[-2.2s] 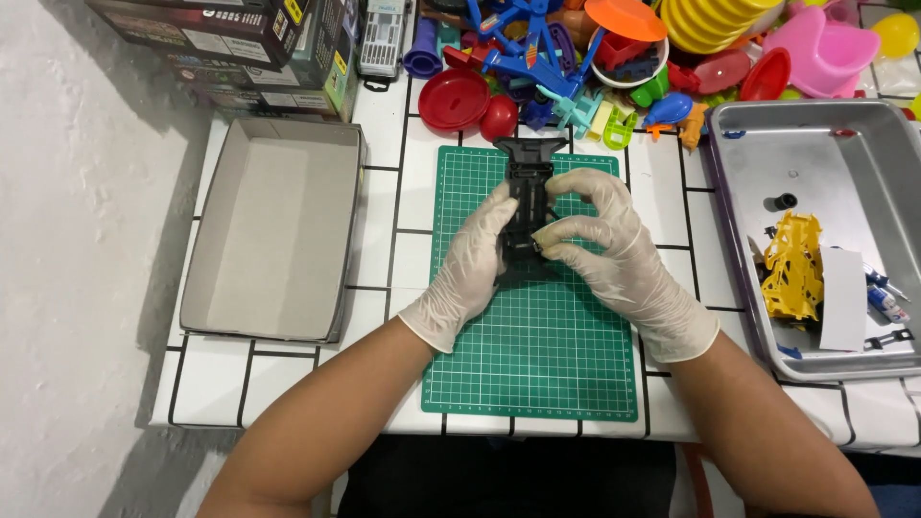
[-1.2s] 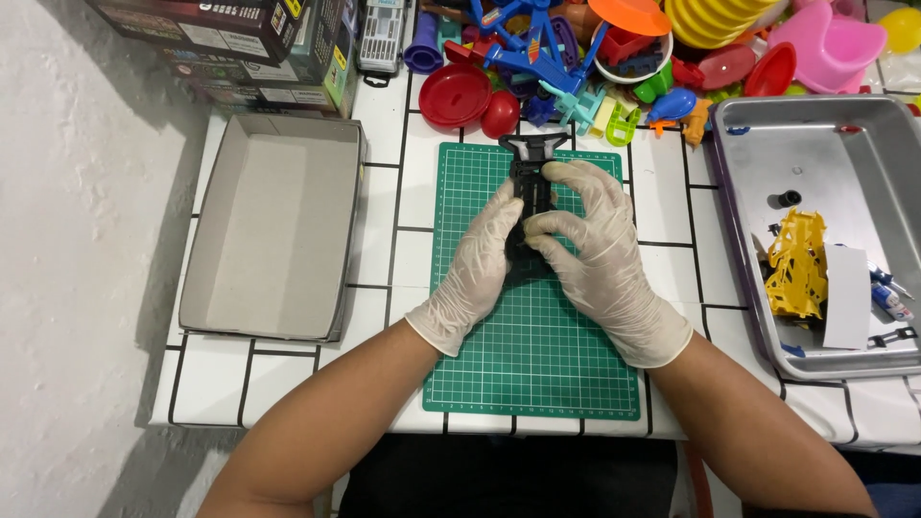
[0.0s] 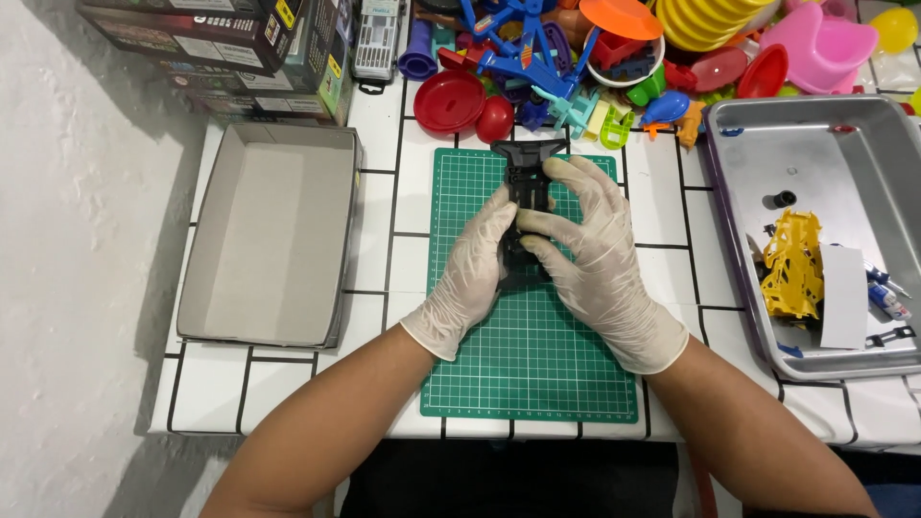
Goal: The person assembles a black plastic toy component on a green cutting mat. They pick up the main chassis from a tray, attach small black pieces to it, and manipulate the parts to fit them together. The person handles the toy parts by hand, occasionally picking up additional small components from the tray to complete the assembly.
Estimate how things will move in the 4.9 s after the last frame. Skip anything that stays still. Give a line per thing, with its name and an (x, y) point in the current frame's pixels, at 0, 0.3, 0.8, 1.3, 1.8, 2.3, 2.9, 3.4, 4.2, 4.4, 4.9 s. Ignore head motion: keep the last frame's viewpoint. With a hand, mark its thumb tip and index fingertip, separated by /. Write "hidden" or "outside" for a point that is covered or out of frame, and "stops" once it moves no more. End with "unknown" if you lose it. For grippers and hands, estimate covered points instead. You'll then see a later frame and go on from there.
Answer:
black toy car chassis: (527, 209) (526, 209) (531, 208) (530, 209) (529, 208) (530, 207) (530, 206) (530, 207) (509, 204) stops
left hand: (511, 209)/(523, 174) (509, 210)/(520, 179) (517, 211)/(528, 178) (503, 218)/(512, 185) (506, 215)/(515, 185) (506, 215)/(515, 186) (506, 214)/(519, 183) (511, 212)/(523, 184) (490, 190)/(504, 164) stops
right hand: (522, 236)/(519, 215) (521, 236)/(517, 220) (523, 238)/(523, 219) (526, 235)/(524, 220) (521, 238)/(522, 222) (524, 237)/(523, 220) (524, 235)/(528, 223) (530, 236)/(527, 221) (535, 245)/(529, 217) (526, 256)/(525, 228) (515, 259)/(510, 238)

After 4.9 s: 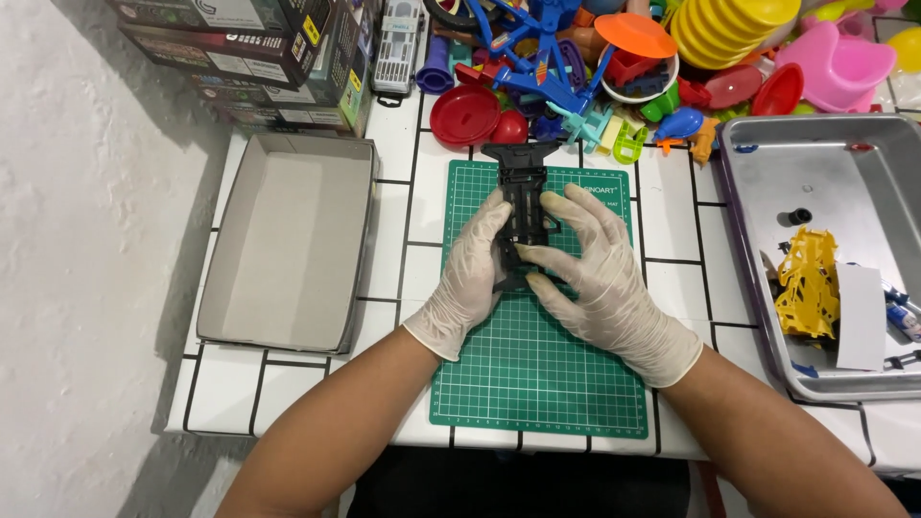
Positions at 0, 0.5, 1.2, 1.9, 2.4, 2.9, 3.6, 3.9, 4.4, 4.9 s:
black toy car chassis: (524, 216) (525, 216) (520, 213) (506, 205) (521, 211) stops
left hand: (503, 206)/(517, 176) (502, 206)/(517, 177) (499, 201)/(518, 177) (494, 204)/(522, 179) (517, 217)/(535, 182) (517, 221)/(528, 178) (520, 229)/(530, 182) stops
right hand: (525, 270)/(521, 250) (528, 267)/(522, 246) (572, 254)/(565, 228) (649, 330)/(568, 285) (565, 252)/(573, 180) (516, 292)/(530, 213) (514, 290)/(524, 218) (514, 289)/(523, 222) (514, 289)/(521, 227) (513, 291)/(523, 220)

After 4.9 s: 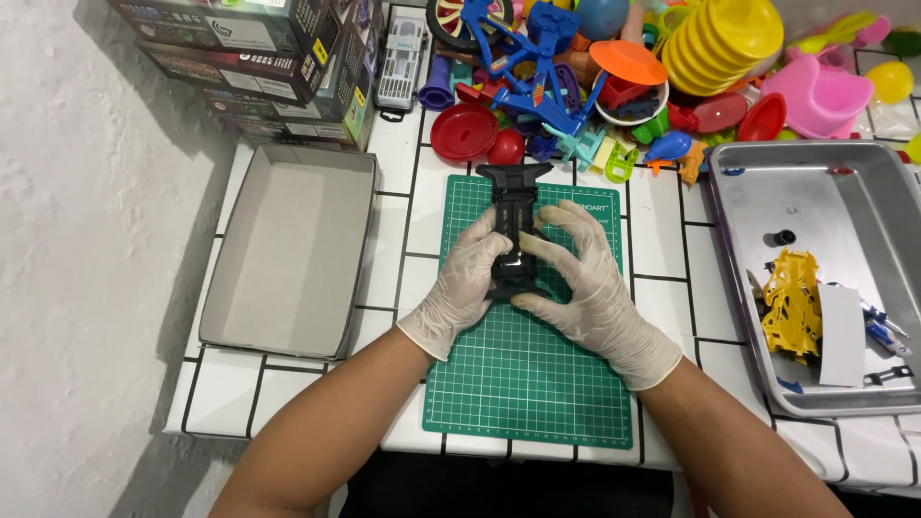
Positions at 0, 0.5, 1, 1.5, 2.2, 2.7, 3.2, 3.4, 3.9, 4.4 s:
yellow toy car body shell: (792, 304) (792, 304) (792, 304) (792, 304) (792, 304) (792, 304) (792, 304) (792, 299) (845, 262) (806, 189)
white-backed sticker sheet: (842, 335) (842, 335) (842, 335) (842, 335) (842, 335) (842, 335) (842, 335) (848, 335) (863, 336) (788, 243)
left hand: (511, 245)/(527, 205) (511, 240)/(525, 210) (495, 220)/(512, 196) (495, 218)/(510, 194) (511, 219)/(529, 196) (516, 220)/(537, 200) (512, 217)/(540, 206) (512, 214)/(540, 208) (512, 216)/(540, 207) (512, 213)/(538, 201)
right hand: (505, 304)/(515, 237) (506, 306)/(523, 226) (505, 303)/(519, 221) (507, 303)/(524, 216) (577, 232)/(579, 192) (614, 228)/(636, 189) (786, 368)/(826, 293) (776, 361)/(793, 291) (866, 297)/(859, 276) (839, 271)/(820, 214)

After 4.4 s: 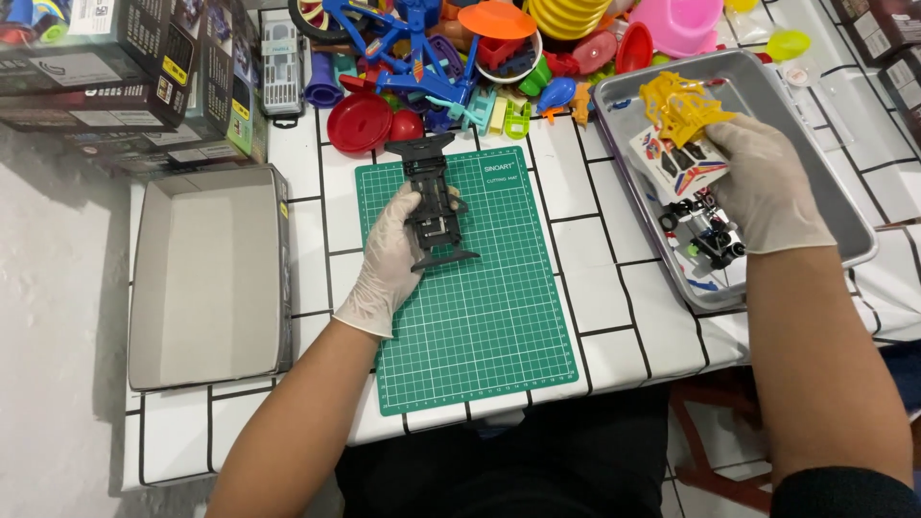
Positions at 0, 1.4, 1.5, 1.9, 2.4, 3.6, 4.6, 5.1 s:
black toy car chassis: (432, 203) (432, 202) (432, 202) (432, 206) (436, 205) (451, 215) (451, 221) (452, 231)
yellow toy car body shell: (682, 108) (644, 137) stops
white-backed sticker sheet: (682, 161) (665, 190) stops
small metal contact piece: hidden (693, 182) (699, 174) (581, 168) (481, 173) (471, 184) (447, 188) hidden
left hand: (417, 192)/(441, 175) (417, 194)/(442, 177) (417, 194)/(442, 178) (415, 195)/(441, 182) (422, 198)/(433, 167) (441, 203)/(456, 174) (445, 203)/(460, 179) (444, 197)/(458, 201)
right hand: (729, 176)/(702, 128) (701, 184)/(703, 196) (705, 177)/(703, 186) (588, 175)/(590, 153) (482, 174)/(480, 157) (471, 182)/(475, 177) (454, 186)/(456, 183) (453, 200)/(446, 193)

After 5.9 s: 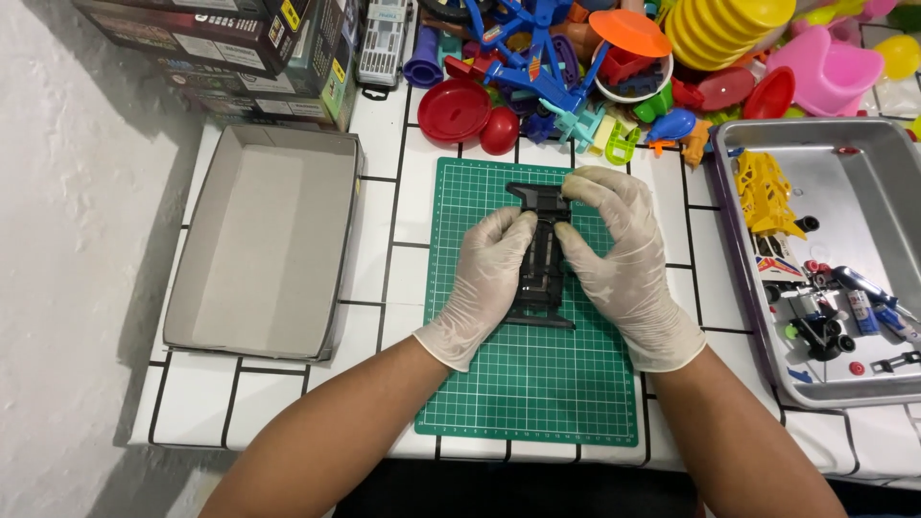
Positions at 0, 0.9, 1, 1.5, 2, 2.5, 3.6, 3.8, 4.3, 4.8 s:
black toy car chassis: (541, 256) (540, 256) (540, 255) (541, 255) (534, 260) (530, 272) stops
left hand: (538, 220)/(541, 236) (542, 217)/(543, 236) (543, 216)/(544, 235) (528, 216)/(542, 210) (524, 225)/(518, 207) (520, 241)/(513, 226) (502, 216)/(511, 212) (507, 219)/(513, 213) (514, 219)/(522, 212) (532, 226)/(539, 209)
right hand: (554, 223)/(564, 186) (557, 221)/(557, 186) (561, 220)/(558, 184) (572, 215)/(562, 186) (563, 221)/(557, 192) (556, 233)/(542, 211) (578, 205)/(568, 186) (574, 203)/(565, 184) (574, 203)/(563, 186) (585, 204)/(576, 190)

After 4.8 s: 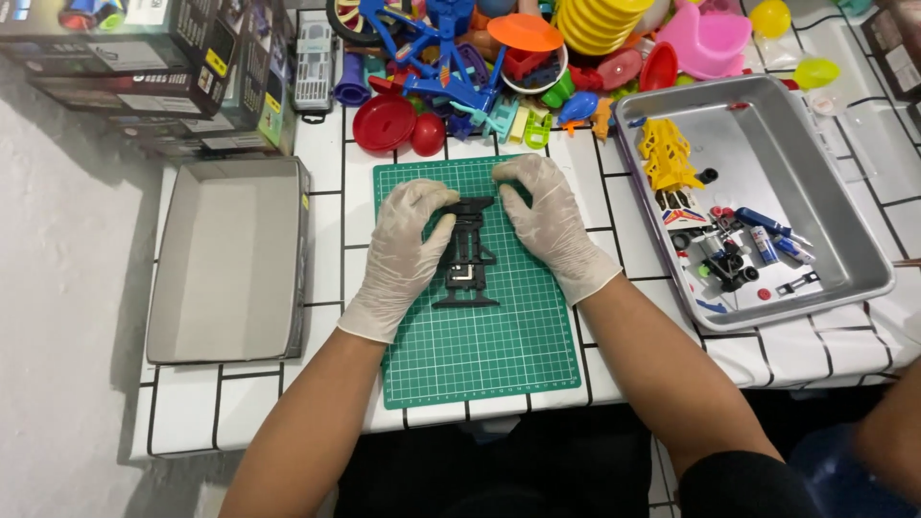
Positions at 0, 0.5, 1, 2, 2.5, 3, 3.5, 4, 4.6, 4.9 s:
left hand: (455, 212)/(458, 197) (461, 209)/(457, 175) (456, 213)/(428, 153) (454, 217)/(446, 161) (456, 213)/(449, 163) stops
right hand: (502, 187)/(490, 176) (576, 208)/(567, 194) (789, 259)/(778, 238) (754, 253)/(735, 233) (774, 260)/(741, 247) (796, 275)/(743, 242) (800, 260)/(752, 242) (740, 221)/(701, 209) (701, 202)/(684, 195) (690, 213)/(683, 206)

